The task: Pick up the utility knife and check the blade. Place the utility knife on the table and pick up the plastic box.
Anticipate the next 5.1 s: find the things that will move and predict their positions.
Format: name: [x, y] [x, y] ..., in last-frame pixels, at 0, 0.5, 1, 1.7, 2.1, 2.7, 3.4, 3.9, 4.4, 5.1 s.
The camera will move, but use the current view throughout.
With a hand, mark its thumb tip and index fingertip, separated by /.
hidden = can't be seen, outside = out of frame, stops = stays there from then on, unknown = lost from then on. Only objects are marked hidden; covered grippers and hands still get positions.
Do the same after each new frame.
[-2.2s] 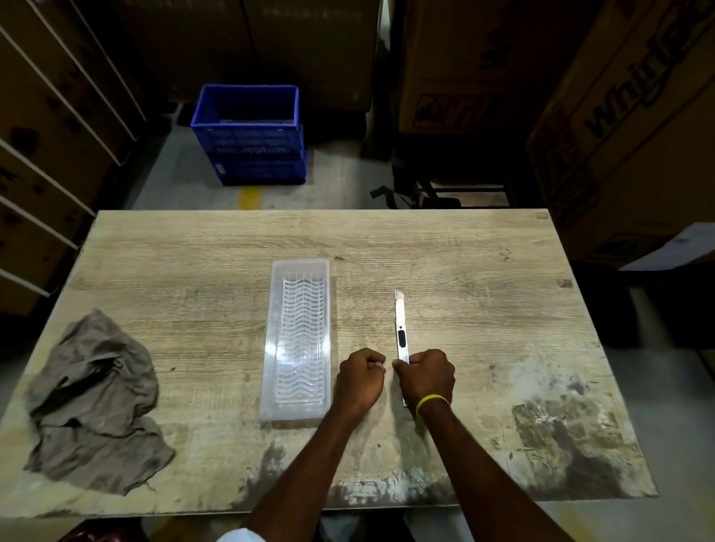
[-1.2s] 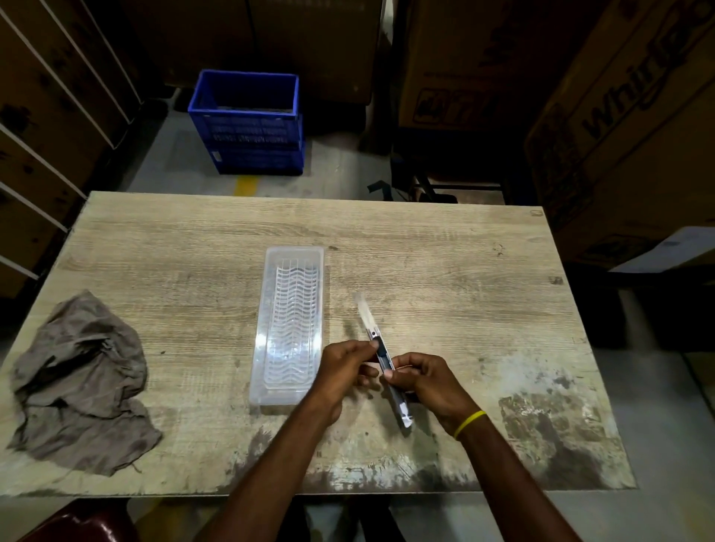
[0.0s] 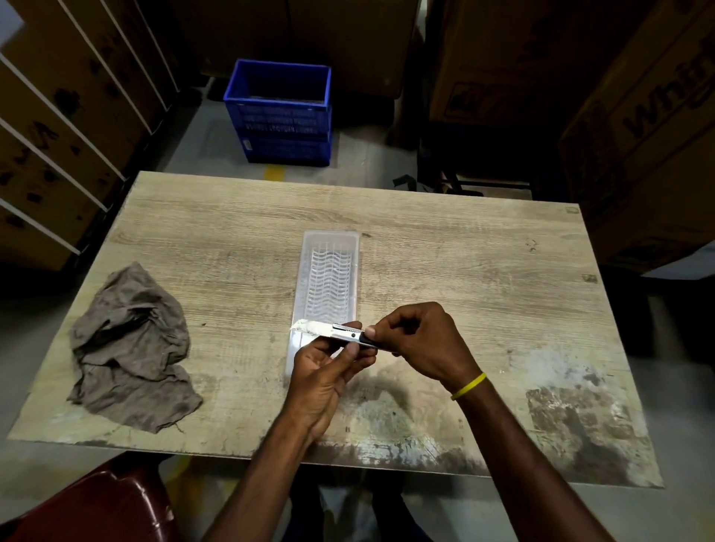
silver utility knife: [360, 338] [370, 331] [379, 331] [392, 321] [436, 318] [435, 338] stops
clear plastic box with ribbed insert: [325, 304] [325, 304] [325, 304] [325, 304] [325, 304] [325, 304] [325, 304] [326, 307] [336, 341] [367, 373]
clear plastic lid: [325, 301] [325, 301] [325, 301] [325, 301] [325, 301] [325, 301] [325, 301] [326, 303] [337, 338] [367, 370]
left hand: [357, 347]/[360, 328] [355, 338]/[358, 319] [354, 336]/[357, 316] [340, 318]/[343, 311] [387, 312]/[381, 312] [395, 345]/[395, 333] [408, 341]/[400, 327] [295, 311]/[283, 312] [333, 378]/[321, 382] [422, 423]/[423, 427]
right hand: [367, 328]/[377, 335] [388, 327]/[397, 330] [406, 332]/[409, 325] [437, 341]/[436, 314] [476, 338]/[485, 322] [467, 352]/[472, 341] [461, 345]/[473, 324] [345, 354]/[360, 357] [390, 385]/[394, 375] [430, 345]/[431, 328]

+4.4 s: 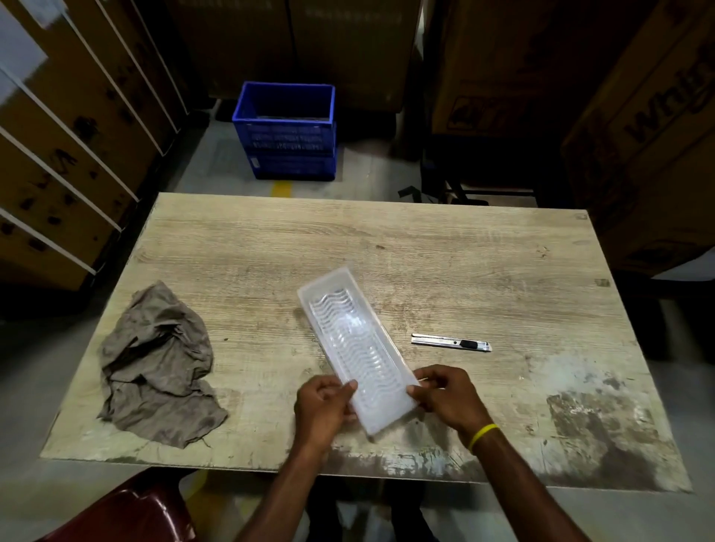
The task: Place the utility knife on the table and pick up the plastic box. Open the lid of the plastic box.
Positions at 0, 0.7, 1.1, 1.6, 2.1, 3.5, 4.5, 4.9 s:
clear plastic box with ribbed insert: [357, 352] [388, 383] [390, 381] [388, 383] [389, 383] [392, 382] [385, 383] [386, 384]
clear plastic lid: [357, 349] [388, 380] [389, 378] [388, 379] [388, 379] [392, 378] [384, 379] [386, 381]
left hand: [356, 389]/[344, 393] [447, 431]/[448, 435] [333, 362]/[305, 346] [338, 357]/[317, 351] [339, 357]/[316, 351] [329, 376]/[304, 382] [325, 391]/[302, 406] [327, 411]/[311, 437]
right hand: [412, 394]/[416, 384] [450, 353]/[450, 336] [451, 364]/[464, 350] [443, 362]/[464, 353] [441, 360]/[462, 350] [315, 367]/[315, 337] [452, 383]/[474, 413] [453, 380]/[473, 413]

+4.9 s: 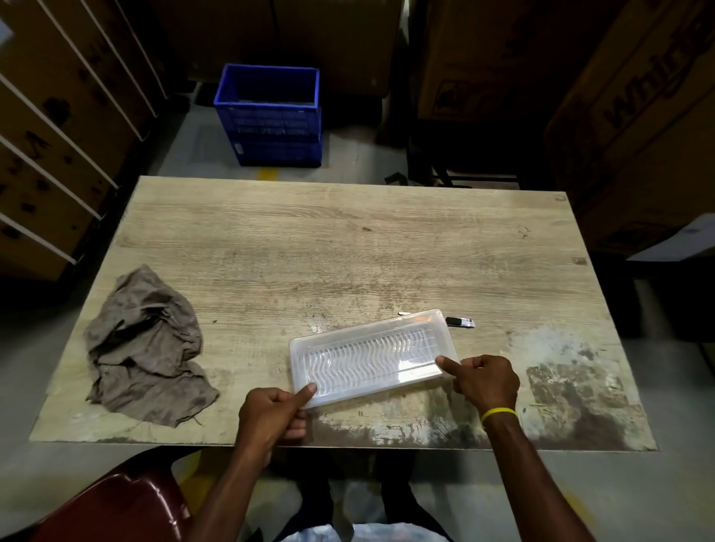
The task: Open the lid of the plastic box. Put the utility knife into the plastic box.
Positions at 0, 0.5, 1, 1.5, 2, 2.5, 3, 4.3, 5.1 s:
silver utility knife: [449, 321] [449, 321] [449, 321] [449, 321] [449, 321] [449, 321] [449, 321] [449, 321] [434, 316]
clear plastic box with ribbed insert: [373, 359] [374, 359] [374, 361] [372, 361] [378, 376] [362, 367] [355, 357] [352, 345] [352, 343]
clear plastic lid: [373, 356] [374, 356] [373, 357] [371, 358] [379, 351] [336, 324] [280, 366] [281, 347] [281, 345]
left hand: [316, 386]/[302, 411] [317, 387]/[303, 419] [434, 399]/[401, 307] [433, 384]/[410, 319] [443, 346]/[412, 326] [377, 282]/[376, 297] [278, 296]/[311, 311] [296, 329]/[254, 297] [326, 368]/[324, 363]
right hand: [437, 353]/[456, 384] [436, 354]/[455, 379] [434, 358]/[453, 369] [438, 357]/[437, 361] [475, 335]/[443, 351] [417, 366]/[424, 364] [371, 359]/[381, 356] [370, 338]/[378, 332] [444, 317]/[448, 315]

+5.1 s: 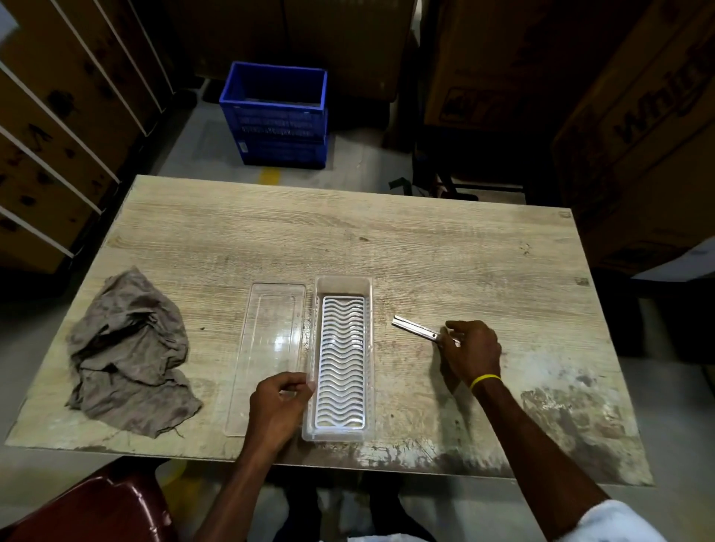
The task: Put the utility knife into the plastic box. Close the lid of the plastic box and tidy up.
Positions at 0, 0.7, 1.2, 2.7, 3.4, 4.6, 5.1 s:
silver utility knife: [428, 333] [428, 335] [399, 341] [336, 343] [331, 363] stops
clear plastic lid: [269, 356] [269, 356] [269, 356] [269, 356] [272, 357] [305, 323] [342, 344]
left hand: [313, 384]/[310, 379] [314, 385]/[311, 379] [314, 385]/[311, 379] [314, 384]/[308, 378] [300, 358]/[288, 358] [265, 318]/[268, 315] [307, 337]/[307, 335]
right hand: [438, 335]/[443, 333] [432, 347]/[438, 343] [377, 355]/[391, 347] [327, 369]/[334, 352] [338, 411]/[343, 385] [359, 344]/[357, 334] [362, 352]/[374, 331]

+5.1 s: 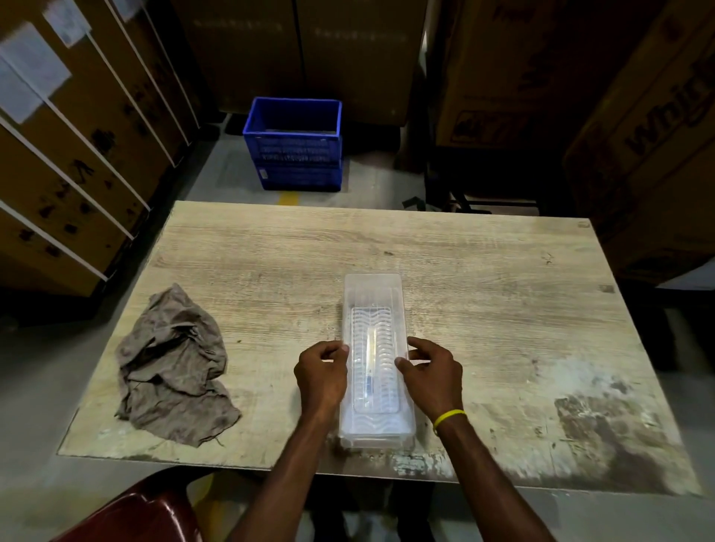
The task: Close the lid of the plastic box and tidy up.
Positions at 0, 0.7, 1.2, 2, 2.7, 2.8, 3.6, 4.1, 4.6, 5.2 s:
clear plastic lid: [375, 352] [374, 360] [375, 359] [376, 362] [377, 366] stops
left hand: [343, 345]/[343, 344] [345, 354]/[345, 358] [354, 434]/[342, 438] [355, 436]/[341, 434] [356, 443]/[345, 441] [357, 447]/[349, 448] [340, 301]/[337, 320] [342, 282]/[345, 300] [346, 283]/[341, 300] [356, 344]/[348, 354]
right hand: [397, 359]/[406, 339] [396, 370]/[406, 366] [396, 442]/[410, 445] [398, 442]/[407, 446] [401, 439]/[408, 444] [401, 439]/[407, 444] [399, 310]/[402, 323] [390, 280]/[387, 296] [389, 287]/[391, 298] [392, 348]/[397, 351]

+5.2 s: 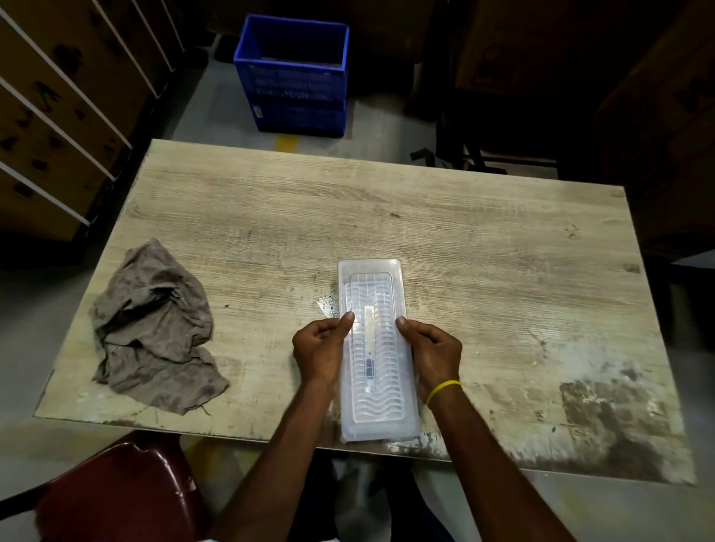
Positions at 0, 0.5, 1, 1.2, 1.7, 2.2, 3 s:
silver utility knife: [370, 350] [370, 350] [360, 322] [359, 293] [365, 261] [364, 275] [368, 281]
clear plastic box with ribbed insert: [375, 350] [375, 360] [366, 319] [368, 292] [397, 273] [393, 278] [387, 285]
clear plastic lid: [375, 345] [375, 357] [368, 310] [369, 283] [398, 267] [394, 274] [388, 280]
left hand: [355, 318]/[346, 328] [356, 387]/[345, 386] [377, 344]/[374, 336] [409, 321]/[398, 313] [332, 278]/[310, 277] [320, 289]/[320, 281] [319, 296]/[318, 290]
right hand: [394, 325]/[400, 328] [402, 417]/[414, 418] [444, 374]/[443, 368] [446, 338]/[441, 326] [471, 295]/[461, 290] [452, 285]/[452, 287] [444, 291]/[445, 298]

